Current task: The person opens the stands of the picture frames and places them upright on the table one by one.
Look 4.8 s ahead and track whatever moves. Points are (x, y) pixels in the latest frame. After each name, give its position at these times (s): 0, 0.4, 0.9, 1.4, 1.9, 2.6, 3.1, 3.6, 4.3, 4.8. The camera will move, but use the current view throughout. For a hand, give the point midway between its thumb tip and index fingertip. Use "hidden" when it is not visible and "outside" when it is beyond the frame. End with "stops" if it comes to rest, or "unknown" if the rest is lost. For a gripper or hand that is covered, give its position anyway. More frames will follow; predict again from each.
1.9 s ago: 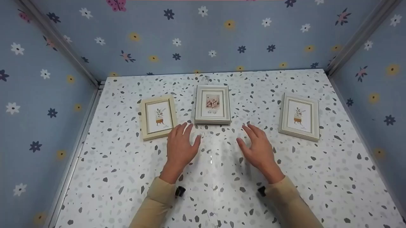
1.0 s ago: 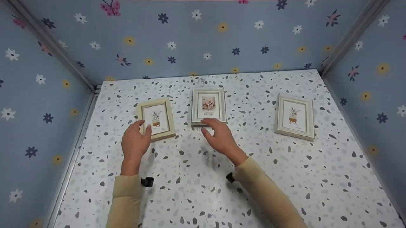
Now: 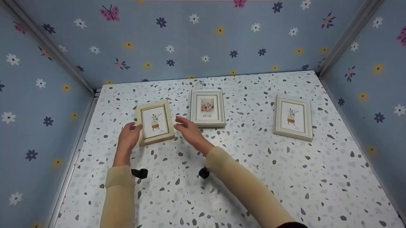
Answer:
left hand: (132, 120) (133, 122) (135, 123) (136, 125) (139, 129) (139, 128) (138, 125) (138, 123) (141, 124) (141, 126)
right hand: (171, 118) (169, 119) (168, 122) (170, 123) (176, 121) (174, 124) (175, 121) (174, 123) (174, 127) (170, 134)

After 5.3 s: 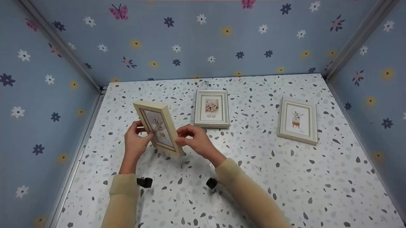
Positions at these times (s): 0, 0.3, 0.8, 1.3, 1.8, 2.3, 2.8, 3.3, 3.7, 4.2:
left hand: (146, 124) (148, 124) (152, 123) stops
right hand: (172, 134) (170, 134) (168, 135) (172, 132) (169, 137) (170, 136) (177, 132) (181, 127) (182, 126) (182, 124)

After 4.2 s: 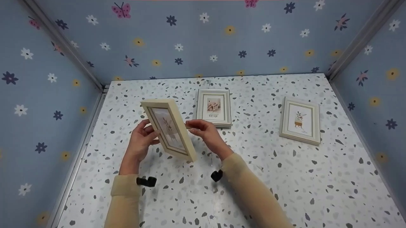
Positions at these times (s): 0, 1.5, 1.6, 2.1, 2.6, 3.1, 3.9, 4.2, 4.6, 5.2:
beige and gold picture frame with plant print: (168, 129) (167, 122) (167, 122) (168, 121) (167, 119) (166, 120) (163, 123) (161, 125) stops
left hand: (155, 122) (148, 122) (148, 122) (147, 121) (145, 117) (143, 117) (141, 120) (139, 123) (140, 126) (136, 128)

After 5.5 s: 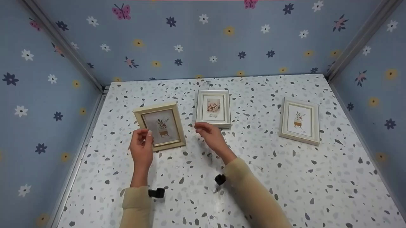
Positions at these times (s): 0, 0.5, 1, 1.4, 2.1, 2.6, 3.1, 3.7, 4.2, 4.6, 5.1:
silver picture frame with pink flower photo: (214, 109) (214, 109) (214, 109) (213, 109) (214, 108) (216, 108) (219, 108) (221, 111) (220, 114) (220, 118) (220, 118)
left hand: (146, 128) (181, 128) (201, 117) (195, 109) (194, 112) (195, 112) (198, 116) stops
right hand: (192, 124) (205, 118) (222, 111) (226, 110) (225, 112) (228, 113) (232, 112) (235, 118) (235, 123) stops

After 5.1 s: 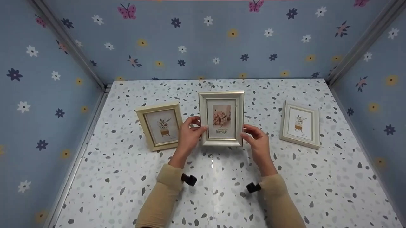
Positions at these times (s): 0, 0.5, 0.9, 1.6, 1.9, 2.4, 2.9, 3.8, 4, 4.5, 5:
silver picture frame with pink flower photo: (222, 119) (222, 120) (226, 123) (227, 131) (224, 138) (215, 140) (213, 139) (223, 135) (226, 133) (225, 129) (223, 127)
left hand: (200, 119) (199, 119) (201, 120) (205, 124) (205, 128) (205, 128) (202, 128) stops
right hand: (237, 127) (236, 128) (231, 130) (227, 134) (229, 135) (222, 138) (235, 133) (245, 124) (243, 121) (241, 119) (239, 125)

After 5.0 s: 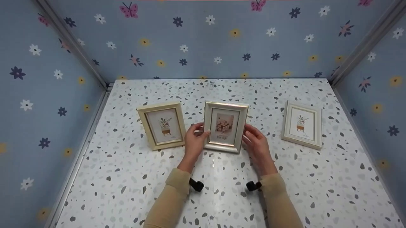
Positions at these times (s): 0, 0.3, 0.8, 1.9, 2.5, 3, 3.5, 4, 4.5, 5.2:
silver picture frame with pink flower photo: (225, 127) (224, 126) (224, 123) (225, 118) stops
left hand: (202, 125) (203, 124) (202, 122) (203, 121) (214, 125) (252, 132) (267, 124) (273, 122) (278, 128) (279, 128)
right hand: (240, 125) (238, 127) (237, 124) (238, 123) (250, 126) (272, 130) (307, 133) (317, 131) (317, 133) (315, 134)

